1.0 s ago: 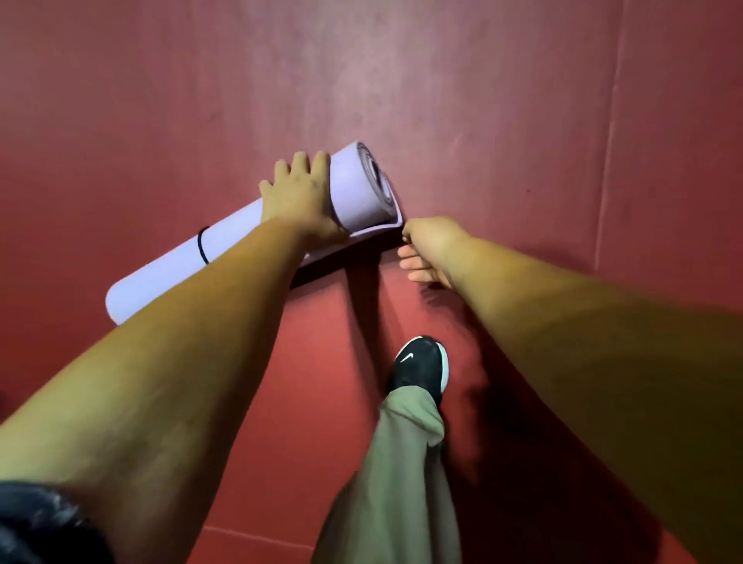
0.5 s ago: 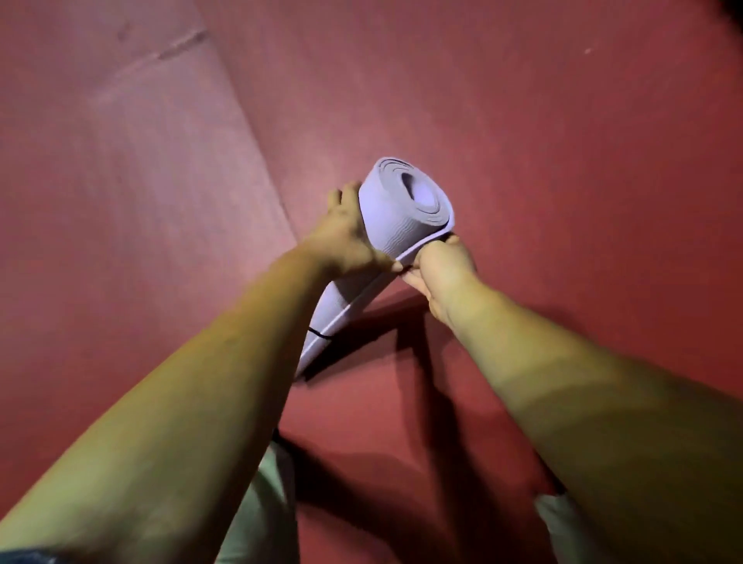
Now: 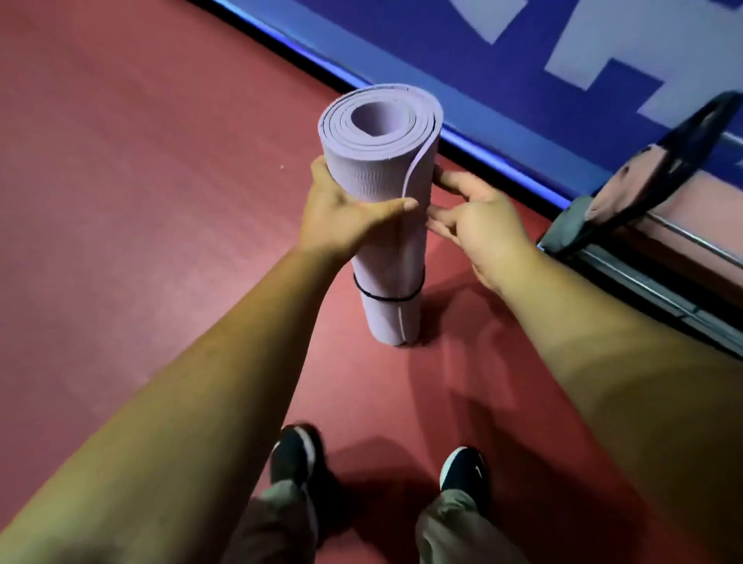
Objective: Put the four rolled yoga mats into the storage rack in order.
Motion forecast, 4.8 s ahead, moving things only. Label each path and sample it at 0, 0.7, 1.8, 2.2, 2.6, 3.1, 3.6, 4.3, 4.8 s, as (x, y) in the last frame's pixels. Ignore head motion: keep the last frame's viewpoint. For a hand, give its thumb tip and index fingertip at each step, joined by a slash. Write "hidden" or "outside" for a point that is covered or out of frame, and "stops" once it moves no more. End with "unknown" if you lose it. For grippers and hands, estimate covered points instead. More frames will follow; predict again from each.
rolled purple yoga mat: (388, 250) (503, 212) (413, 117) (459, 71) (489, 23) (514, 39) (514, 21) outside outside
left hand: (411, 201)/(350, 161) (535, 130)/(469, 98) (248, 64)/(250, 93) (275, 19)/(283, 32) unknown
right hand: (441, 229)/(427, 178) (480, 253)/(546, 213) (479, 111)/(460, 133) (552, 56)/(539, 87) (630, 0)/(596, 33) (633, 9)/(611, 32) outside/(623, 9) outside outside

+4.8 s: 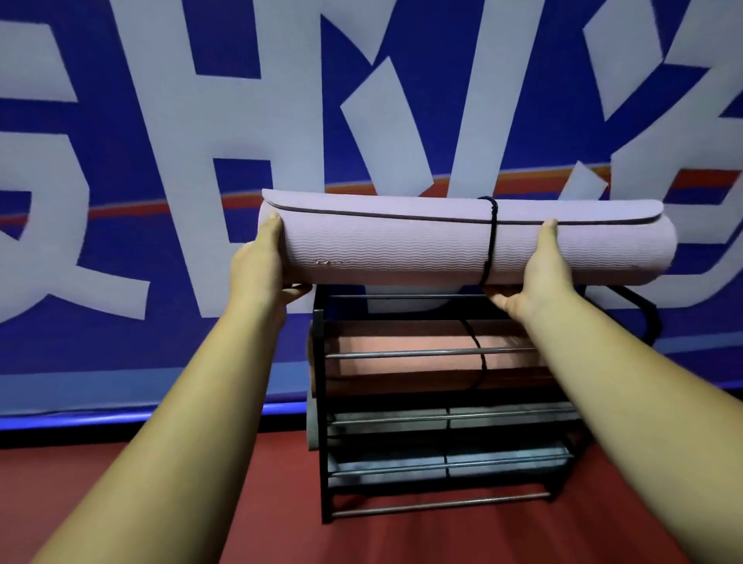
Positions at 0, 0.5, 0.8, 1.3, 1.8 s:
rolled purple yoga mat: (467, 241) (463, 258) (460, 237) (484, 245) (489, 243)
left hand: (277, 213)/(286, 236) (293, 217)/(301, 244) (273, 234)/(288, 249) (306, 227)/(315, 251) (308, 231)/(307, 249)
right hand: (548, 211)/(532, 246) (532, 239)/(522, 265) (526, 218)/(526, 242) (555, 230)/(546, 253) (535, 242)/(521, 272)

